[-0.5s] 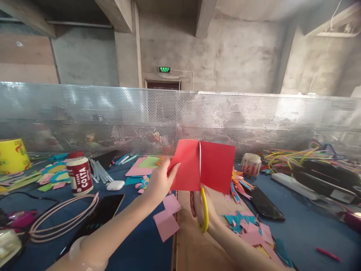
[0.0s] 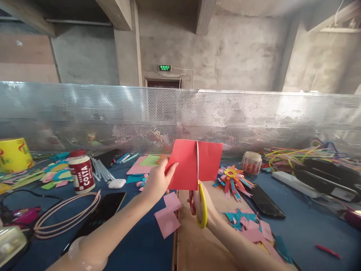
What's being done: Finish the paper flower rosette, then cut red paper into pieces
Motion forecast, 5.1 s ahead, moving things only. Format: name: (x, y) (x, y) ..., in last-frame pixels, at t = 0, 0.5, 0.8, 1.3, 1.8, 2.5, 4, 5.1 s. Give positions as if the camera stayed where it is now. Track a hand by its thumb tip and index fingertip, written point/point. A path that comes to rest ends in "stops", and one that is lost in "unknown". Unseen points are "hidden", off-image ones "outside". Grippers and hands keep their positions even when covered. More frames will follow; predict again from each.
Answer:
scissors with yellow and red handles: (199, 190) (197, 187) (193, 195) (174, 217) (178, 221) stops
red paper sheet: (189, 164) (179, 161) (159, 152) (166, 156) (177, 177) (190, 175) (192, 169) (184, 179)
red paper offcut: (210, 161) (170, 202) stops
left hand: (177, 165)/(174, 167) (172, 161)/(169, 165) (155, 153)/(155, 154) (161, 156)/(162, 157) (173, 170)/(178, 164) (172, 165)/(187, 166) (174, 164)/(178, 164) (175, 164)/(180, 168)
right hand: (190, 181)/(186, 193) (193, 182)/(190, 195) (187, 194)/(192, 202) (181, 227)/(182, 220) (194, 180)/(190, 183) (206, 174)/(202, 166) (205, 180)/(200, 178) (199, 192)/(188, 177)

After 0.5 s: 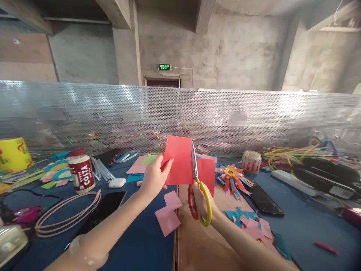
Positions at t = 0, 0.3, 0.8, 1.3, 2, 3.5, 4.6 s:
scissors with yellow and red handles: (197, 185) (193, 193) (174, 215) (178, 219) stops
red paper sheet: (179, 160) (159, 150) (166, 154) (178, 176) (190, 173) (192, 168) (184, 177)
left hand: (172, 160)/(169, 163) (156, 152)/(156, 153) (161, 155)/(162, 156) (173, 168)/(178, 163) (173, 164)/(187, 165) (174, 163)/(179, 162) (175, 163)/(180, 166)
right hand: (194, 181)/(190, 193) (187, 192)/(192, 201) (181, 225)/(183, 218) (195, 179)/(190, 182) (206, 173)/(202, 165) (205, 179)/(201, 177) (199, 191)/(189, 176)

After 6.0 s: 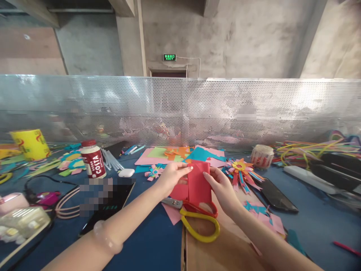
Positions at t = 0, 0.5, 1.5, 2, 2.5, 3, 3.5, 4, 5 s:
red paper sheet: (199, 182) (198, 182) (198, 183) (196, 182) (193, 184) (187, 180) (193, 182) (202, 169) (195, 169)
left hand: (193, 168)/(195, 168) (193, 168)/(194, 168) (192, 168)/(195, 167) (192, 166)/(194, 167) (187, 167)/(191, 167) (182, 162)/(187, 161) (188, 167)/(191, 160) (197, 175)/(196, 186) (189, 172)/(180, 183)
right hand: (205, 172)/(203, 171) (203, 173)/(202, 171) (199, 178)/(197, 173) (197, 179)/(193, 177) (190, 191)/(188, 201) (190, 205)/(187, 205) (190, 199)/(186, 199) (196, 182)/(204, 191) (209, 170)/(216, 185)

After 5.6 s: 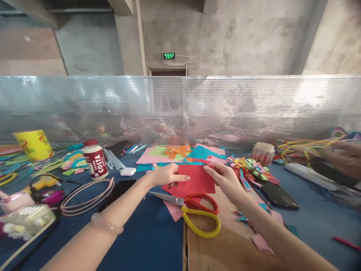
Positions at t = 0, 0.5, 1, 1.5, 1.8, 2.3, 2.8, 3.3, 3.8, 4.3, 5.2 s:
red paper sheet: (196, 179) (198, 178) (197, 178) (201, 163) (205, 166) (199, 162) (203, 165) (199, 163) (195, 166) (191, 162) (204, 173)
left hand: (189, 179)/(178, 187) (188, 168)/(189, 164) (188, 167)/(189, 165) (187, 158)/(187, 156) (191, 162)/(191, 157) (186, 158)/(184, 158) (188, 160)/(188, 160) (187, 160)/(186, 159) (185, 164)/(185, 163) (180, 155)/(188, 162) (199, 179)/(192, 182)
right hand: (207, 167)/(205, 172) (206, 167)/(205, 167) (206, 168)/(205, 167) (195, 176)/(196, 187) (191, 179)/(191, 193) (198, 173)/(193, 184) (199, 172)/(199, 193) (208, 165)/(207, 178) (209, 167)/(212, 176) (206, 176)/(199, 168) (207, 169)/(203, 175)

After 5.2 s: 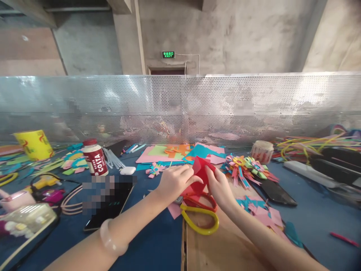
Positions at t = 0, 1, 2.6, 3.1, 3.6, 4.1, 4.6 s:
scissors with yellow and red handles: (186, 205) (186, 205) hidden hidden (213, 186) (196, 181) (202, 179)
red paper sheet: (202, 172) (194, 166) (206, 158) (257, 202) (211, 132) (179, 106) (199, 125)
left hand: (197, 177)/(191, 180) (183, 165)/(184, 166) (194, 157)/(201, 159) (217, 178)/(222, 178) (181, 129)/(183, 136) (165, 117)/(167, 125) (183, 133)/(183, 136)
right hand: (205, 167)/(201, 173) (210, 160)/(206, 165) unknown

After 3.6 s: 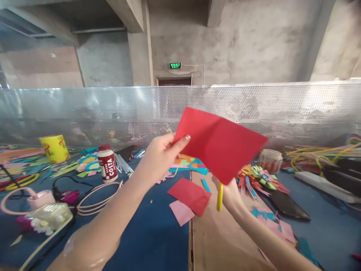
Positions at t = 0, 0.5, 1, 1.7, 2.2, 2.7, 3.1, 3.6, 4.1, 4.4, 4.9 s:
scissors with yellow and red handles: (220, 194) (203, 188) (210, 187) (211, 187) (211, 187) (211, 187) (211, 187) (211, 188) (211, 188) (211, 187) (207, 188)
red paper sheet: (219, 142) (189, 117) (207, 135) (210, 138) (210, 139) (212, 139) (213, 140) (213, 142) (213, 142) (212, 142) (208, 147)
left hand: (191, 139)/(192, 145) (176, 127)/(177, 134) (192, 142)/(191, 144) (195, 145)/(193, 150) (195, 145)/(193, 150) (196, 147)/(194, 153) (196, 147)/(195, 153) (197, 148)/(196, 155) (197, 148)/(196, 157) (197, 148)/(196, 157) (195, 151)/(193, 159)
right hand: (210, 174)/(212, 168) (197, 193)/(197, 181) (202, 191)/(199, 179) (202, 190)/(201, 180) (202, 190)/(201, 182) (203, 192)/(202, 187) (203, 192)/(203, 190) (202, 189)/(206, 193) (203, 188)/(206, 194) (203, 186)/(206, 194) (196, 188)/(198, 192)

